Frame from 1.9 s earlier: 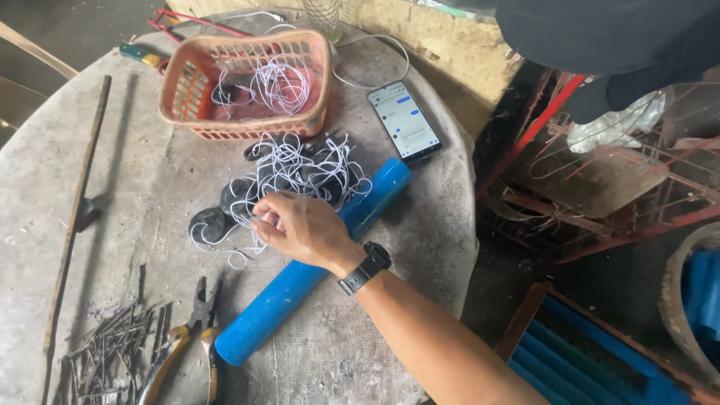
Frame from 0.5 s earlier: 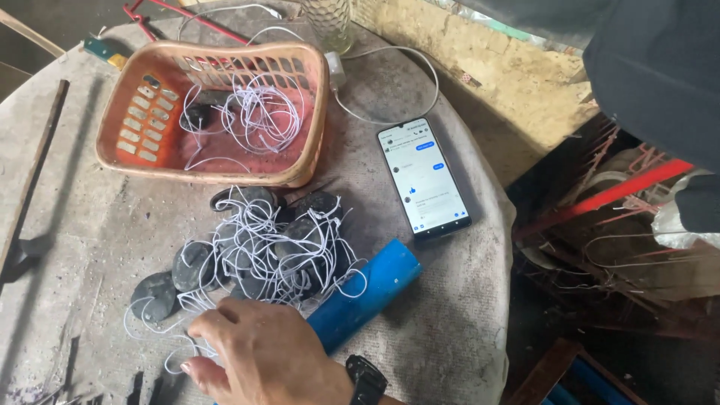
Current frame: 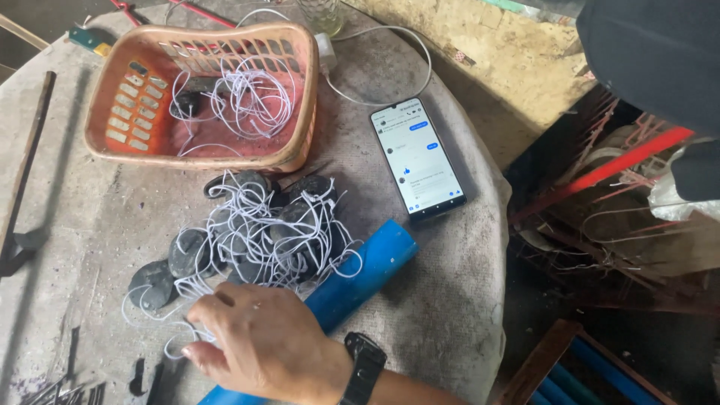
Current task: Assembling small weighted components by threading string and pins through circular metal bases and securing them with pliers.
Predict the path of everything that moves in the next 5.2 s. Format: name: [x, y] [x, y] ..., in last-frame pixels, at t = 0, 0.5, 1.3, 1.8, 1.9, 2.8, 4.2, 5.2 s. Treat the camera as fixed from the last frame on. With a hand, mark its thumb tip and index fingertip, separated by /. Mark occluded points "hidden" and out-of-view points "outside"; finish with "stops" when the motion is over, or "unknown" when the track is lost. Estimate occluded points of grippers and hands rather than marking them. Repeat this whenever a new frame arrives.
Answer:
black disc with metal pin: hidden hidden outside outside outside outside outside [90, 382]
right hand: [189, 353]/[200, 322] [178, 387]/[172, 361] [182, 340]/[186, 327] [161, 372]/[144, 359] outside/[90, 403] outside [190, 395]/[186, 376] [211, 380]/[217, 370]

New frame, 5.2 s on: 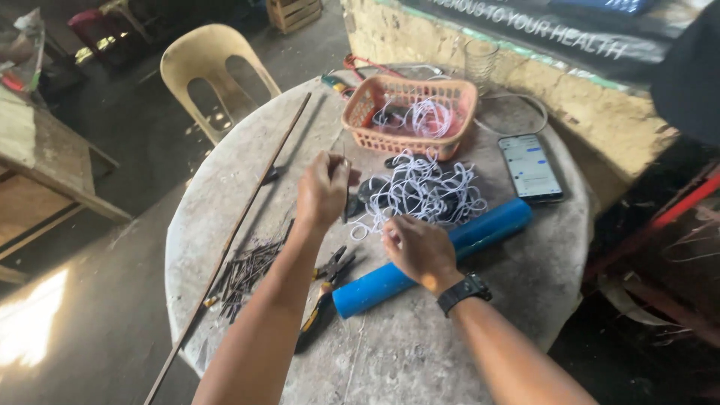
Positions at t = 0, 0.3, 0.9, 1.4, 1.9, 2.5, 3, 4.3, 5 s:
yellow and black pliers: [323, 290] [323, 290] [323, 290] [312, 283] [331, 173] [395, 121] stops
black disc with metal pin: [347, 202] [382, 106] [388, 135] hidden hidden hidden hidden hidden hidden
left hand: [348, 166]/[352, 165] [355, 76]/[354, 81] [300, 297]/[293, 289] [310, 318]/[298, 317] [329, 201]/[318, 195] [339, 131]/[332, 120] [217, 278]/[200, 275] [220, 292]/[200, 292] [220, 296]/[198, 294]
right hand: [385, 237]/[388, 235] [389, 241]/[389, 237] [383, 242]/[387, 236] [385, 242]/[380, 238] [386, 237]/[388, 236] [389, 236]/[392, 236] [384, 239]/[387, 232] [386, 245]/[384, 240] [336, 203]/[334, 202]

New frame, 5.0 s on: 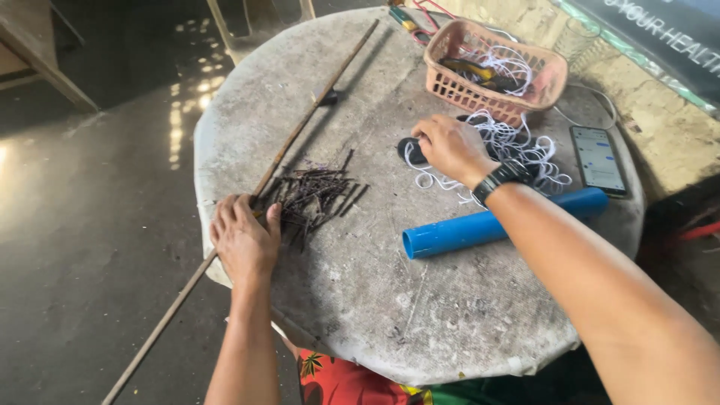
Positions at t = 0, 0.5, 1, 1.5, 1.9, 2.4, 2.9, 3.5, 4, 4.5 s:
black disc with white string: [412, 151] [407, 153] [426, 173] [462, 253] [484, 224] [478, 233] [466, 218] [434, 168] [115, 40] [67, 132]
left hand: [277, 206]/[248, 199] [279, 206]/[249, 200] [278, 206]/[252, 200] [397, 245]/[384, 211] [513, 278]/[496, 227] [533, 270]/[515, 213] [520, 257]/[509, 193] [492, 220]/[517, 135] [193, 95]/[131, 13] [183, 230]/[51, 81]
right hand: [422, 139]/[418, 137] [415, 148]/[413, 146] [451, 180]/[451, 181] [531, 272]/[517, 273] [547, 231]/[535, 225] [525, 244]/[531, 248] [518, 257]/[515, 259] [501, 247]/[474, 233] [490, 259]/[465, 265] [406, 240]/[403, 252]

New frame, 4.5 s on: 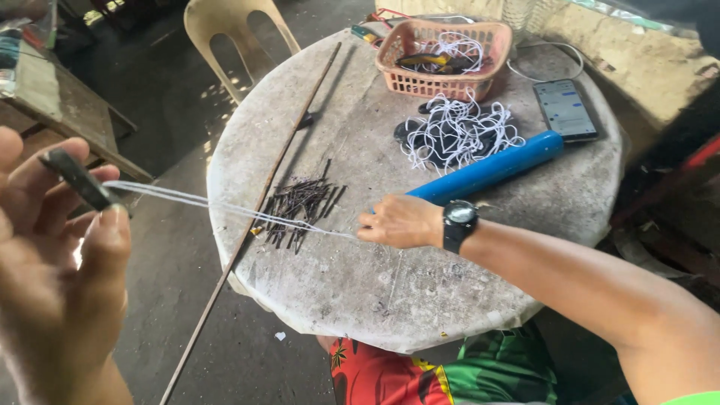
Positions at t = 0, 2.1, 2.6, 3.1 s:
blue plastic pipe: [470, 179] [460, 156] stops
right hand: [375, 220]/[374, 231] [481, 110]/[497, 67] [469, 112]/[475, 58] [469, 101]/[478, 88]

